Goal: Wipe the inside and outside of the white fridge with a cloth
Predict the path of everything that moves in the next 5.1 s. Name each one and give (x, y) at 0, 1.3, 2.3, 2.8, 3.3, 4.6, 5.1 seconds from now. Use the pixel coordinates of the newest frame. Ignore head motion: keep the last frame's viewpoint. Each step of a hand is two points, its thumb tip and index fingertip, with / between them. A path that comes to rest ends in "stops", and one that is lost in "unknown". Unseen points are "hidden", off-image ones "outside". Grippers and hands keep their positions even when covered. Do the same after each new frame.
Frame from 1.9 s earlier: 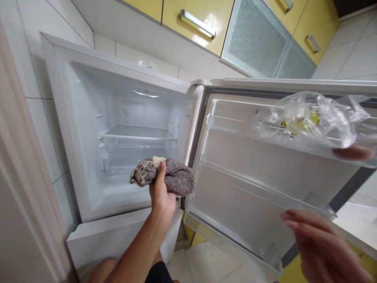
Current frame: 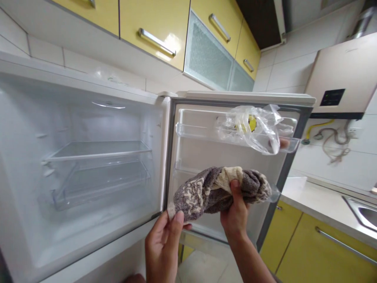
brown and cream patterned cloth: (220, 189) (265, 166) (183, 149) (234, 164) (330, 161) (179, 115) (210, 122)
clear plastic bag with yellow print: (252, 128) (252, 128) (252, 128) (252, 128) (252, 128) (252, 128) (273, 117)
left hand: (181, 214)/(184, 210) (201, 175)/(202, 170) (196, 177)/(202, 169) (201, 176)/(200, 177) (200, 175)/(200, 177) (198, 176)/(198, 178) (197, 176)/(197, 178)
right hand: (231, 181)/(234, 174) (275, 158)/(275, 151) (189, 140)/(182, 135) (243, 152)/(237, 148) (307, 154)/(346, 143) (175, 108)/(171, 107) unknown

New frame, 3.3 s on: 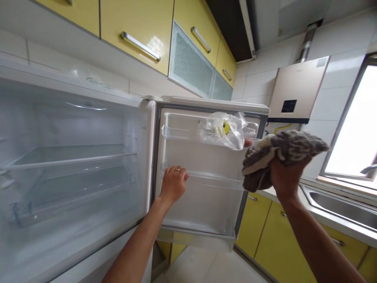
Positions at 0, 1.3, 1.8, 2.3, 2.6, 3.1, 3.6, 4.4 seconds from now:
brown and cream patterned cloth: (280, 156) (164, 119) (193, 126) (220, 133) (191, 128) (177, 124) (207, 123) (147, 84)
clear plastic bag with yellow print: (226, 130) (226, 130) (239, 121) (263, 108) (239, 122) stops
right hand: (265, 151)/(289, 142) (160, 112)/(156, 111) unknown

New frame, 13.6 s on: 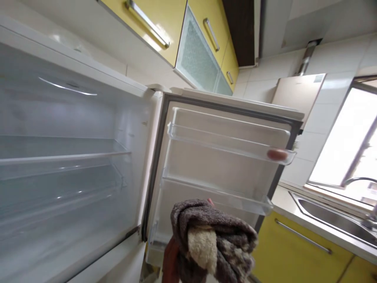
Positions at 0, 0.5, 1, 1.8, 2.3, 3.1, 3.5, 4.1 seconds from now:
brown and cream patterned cloth: (213, 240) (327, 150) (272, 140) (224, 131) (247, 138) (221, 93) (266, 104) (211, 175)
right hand: (192, 267)/(190, 233) (274, 171)/(261, 161) unknown

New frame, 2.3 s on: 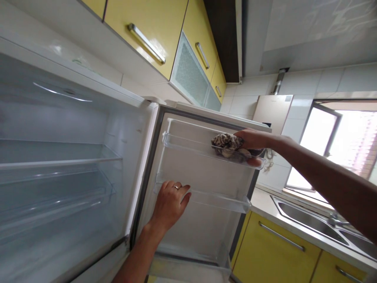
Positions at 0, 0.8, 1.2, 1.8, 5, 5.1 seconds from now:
brown and cream patterned cloth: (231, 147) (209, 111) (245, 120) (199, 178) (97, 231) (97, 233)
left hand: (190, 193)/(191, 188) (190, 195)/(188, 190) (189, 195)/(189, 189) (193, 224)/(187, 198) (99, 232)/(96, 225) (99, 232)/(96, 225)
right hand: (238, 147)/(236, 146) (212, 115)/(210, 104) (252, 124)/(248, 114) (196, 186)/(196, 162) (83, 278)/(78, 263) (83, 278)/(78, 263)

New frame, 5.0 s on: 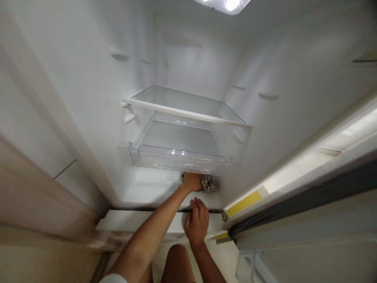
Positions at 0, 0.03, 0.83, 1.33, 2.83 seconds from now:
brown and cream patterned cloth: (204, 183) (204, 185) (206, 181) (207, 179) (174, 184)

